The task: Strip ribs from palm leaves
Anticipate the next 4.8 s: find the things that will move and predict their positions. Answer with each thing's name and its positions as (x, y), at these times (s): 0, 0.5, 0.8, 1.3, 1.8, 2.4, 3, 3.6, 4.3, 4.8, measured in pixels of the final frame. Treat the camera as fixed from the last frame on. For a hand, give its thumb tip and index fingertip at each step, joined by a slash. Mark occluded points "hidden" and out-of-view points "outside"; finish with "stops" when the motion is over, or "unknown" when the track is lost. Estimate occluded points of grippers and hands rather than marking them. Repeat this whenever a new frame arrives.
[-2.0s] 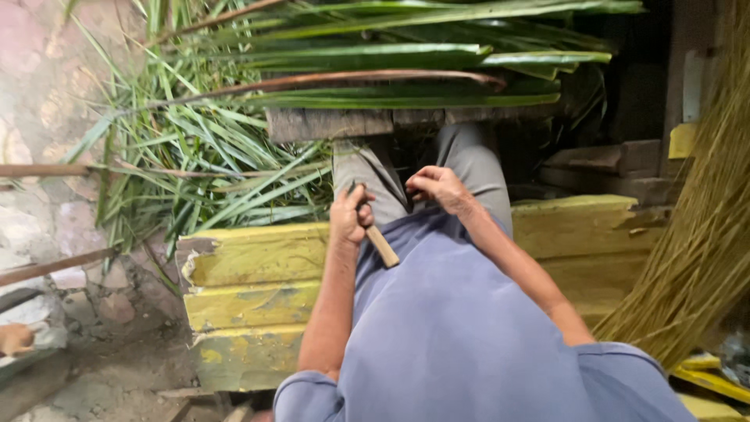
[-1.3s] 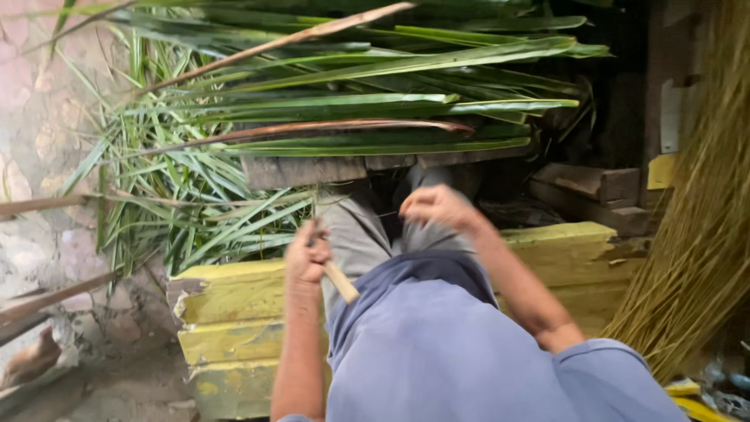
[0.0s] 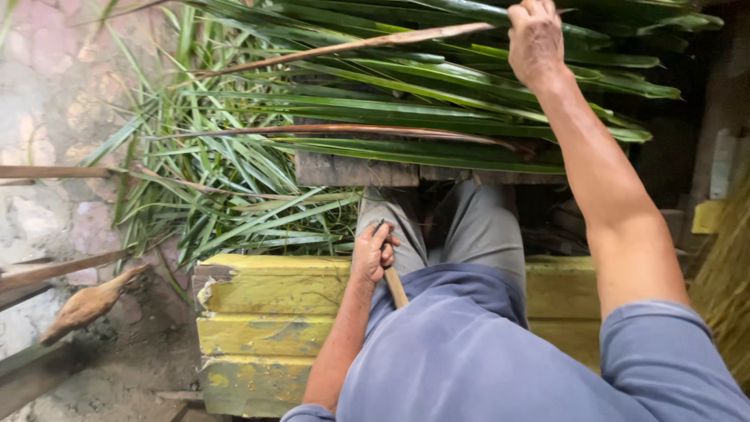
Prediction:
wooden-handled knife: (390, 273) (390, 273) (389, 273) (385, 273) (393, 274) (389, 272) (357, 230) (236, 274) (284, 248) (377, 290)
green palm leaf with yellow rib: hidden hidden hidden hidden hidden (363, 207) (483, 213) (256, 249) (286, 204) (378, 171)
left hand: (388, 224)/(391, 228) (387, 224)/(392, 227) (385, 225)/(391, 228) (380, 223)/(387, 227) (385, 230)/(384, 235) (380, 231)/(374, 214) (380, 230)/(348, 202) (238, 220)/(237, 229) (247, 205)/(250, 211) (371, 252)/(373, 252)
right hand: (513, 30)/(513, 23) (529, 51)/(519, 52) (490, 26)/(494, 17) unknown

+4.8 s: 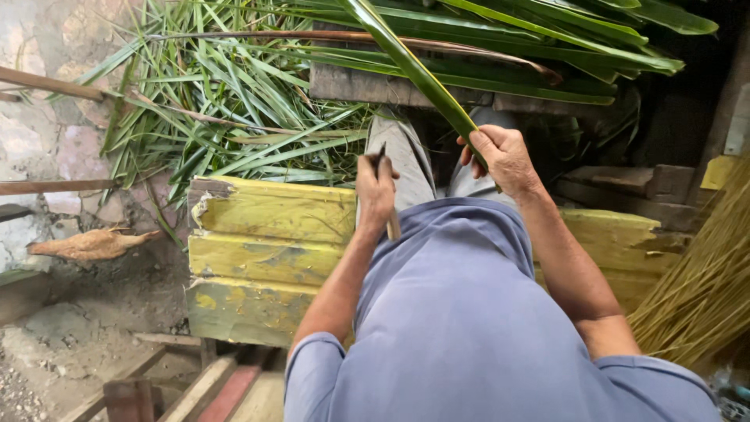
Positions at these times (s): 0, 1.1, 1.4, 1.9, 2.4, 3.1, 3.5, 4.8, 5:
wooden-handled knife: (386, 199) (429, 196) (430, 200) (425, 190) (395, 181) (363, 173) (430, 202) (404, 187) (380, 180)
green palm leaf with yellow rib: (404, 59) (408, 57) (408, 55) (379, 58) (350, 77) (341, 114) (410, 146) (430, 145) (424, 158)
left hand: (384, 157)/(385, 160) (440, 147)/(446, 130) (440, 148)/(443, 136) (445, 138)/(439, 129) (413, 129)/(405, 121) (360, 125)/(348, 121) (427, 155)/(418, 153) (400, 131)/(391, 133) (358, 121)/(354, 125)
right hand: (472, 132)/(461, 145) (453, 137)/(445, 139) (457, 137)/(448, 140) (456, 148)/(440, 146) (465, 168)/(453, 165) (530, 189)/(531, 202) (444, 164)/(439, 150) (453, 157)/(439, 148) (445, 166)/(439, 154)

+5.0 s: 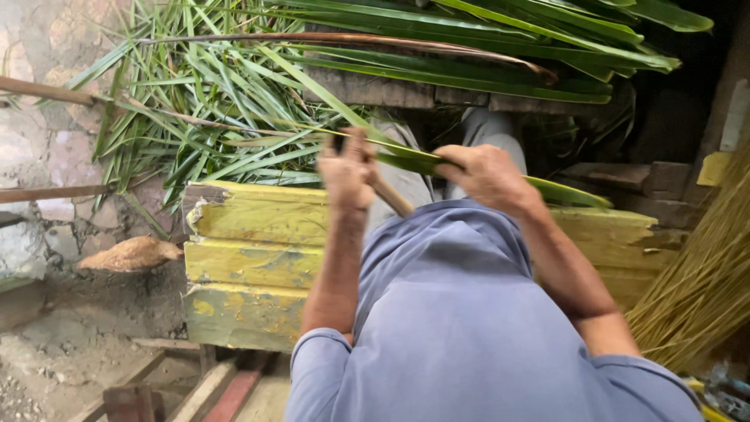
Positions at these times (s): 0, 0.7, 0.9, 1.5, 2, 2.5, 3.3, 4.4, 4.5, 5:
wooden-handled knife: (377, 184) (394, 174) (393, 175) (300, 177) (360, 204) (414, 191) (427, 215) (341, 170) (376, 191) (426, 223)
green palm leaf with yellow rib: (422, 161) (401, 78) (450, 66) (446, 68) (442, 69) (399, 85) (411, 82) (398, 126) (391, 99) (384, 84)
left hand: (354, 125)/(350, 128) (430, 166)/(413, 126) (441, 157)/(440, 142) (324, 134)/(328, 133) (374, 151)/(378, 139) (429, 141)/(434, 130) (454, 164)/(457, 146) (344, 115)/(336, 93) (389, 134)/(382, 113) (452, 172)/(454, 154)
right hand: (443, 168)/(436, 156) (465, 163)/(460, 131) (477, 152)/(472, 131) unknown

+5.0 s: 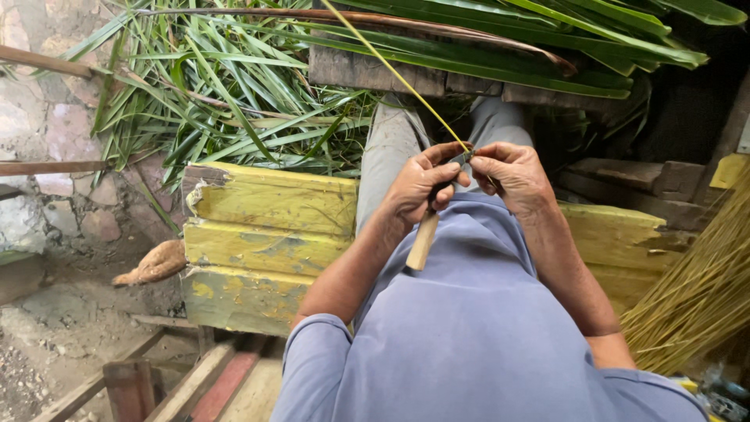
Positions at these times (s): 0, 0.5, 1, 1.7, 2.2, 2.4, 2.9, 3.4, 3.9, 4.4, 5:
wooden-handled knife: (430, 217) (414, 202) (354, 168) (424, 217) (388, 183) (372, 176) (322, 158) (424, 217) (407, 198) (377, 178) (334, 154)
green palm leaf with yellow rib: (393, 70) (391, 81) (375, 99) (388, 75) (386, 93) (377, 96) (368, 117) (390, 86) (397, 91) (386, 99) (384, 116)
left hand: (459, 166)/(462, 147) (436, 144)/(438, 126) (354, 103)/(349, 84) (453, 164)/(455, 144) (393, 121)/(390, 101) (373, 111)/(367, 90) (307, 97)/(302, 81) (449, 164)/(452, 146) (425, 140)/(426, 121) (380, 114)/(379, 95) (323, 95)/(325, 81)
right hand: (472, 162)/(475, 157) (476, 175)/(477, 169) (511, 207)/(511, 201) (480, 164)/(478, 161) (498, 195)/(497, 189) (509, 205)/(508, 198) (542, 217)/(533, 217) (486, 177)/(483, 173) (496, 189)/(494, 183) (519, 209)/(514, 203) (551, 221)/(542, 221)

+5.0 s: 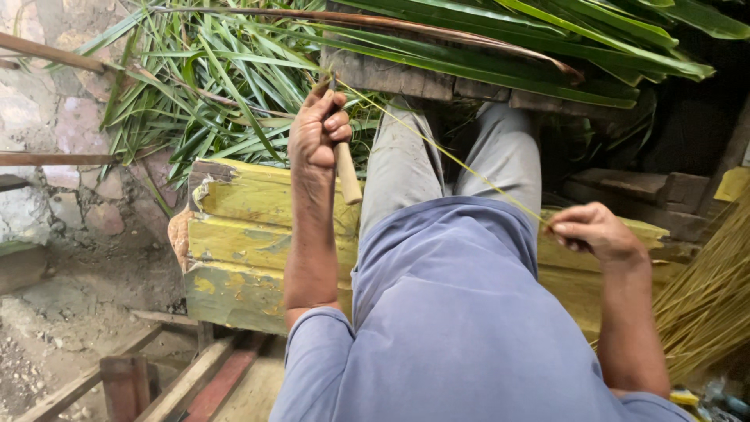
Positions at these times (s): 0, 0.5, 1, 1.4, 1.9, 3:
wooden-handled knife: (342, 152) (436, 219) (394, 181) (353, 159) (435, 208) (369, 172)
green palm leaf with yellow rib: (393, 116) (411, 74) (392, 88) (386, 105) (402, 73) (392, 113)
left hand: (333, 93)/(336, 80) (467, 166)/(468, 148) (405, 120)/(404, 101) (351, 98)/(347, 81) (452, 150)/(453, 133) (368, 112)/(360, 95)
right hand: (554, 226)/(546, 226) (485, 163)/(483, 161) (508, 197)/(506, 188) (557, 227)/(550, 221) (483, 168)/(479, 161) (514, 206)/(508, 198)

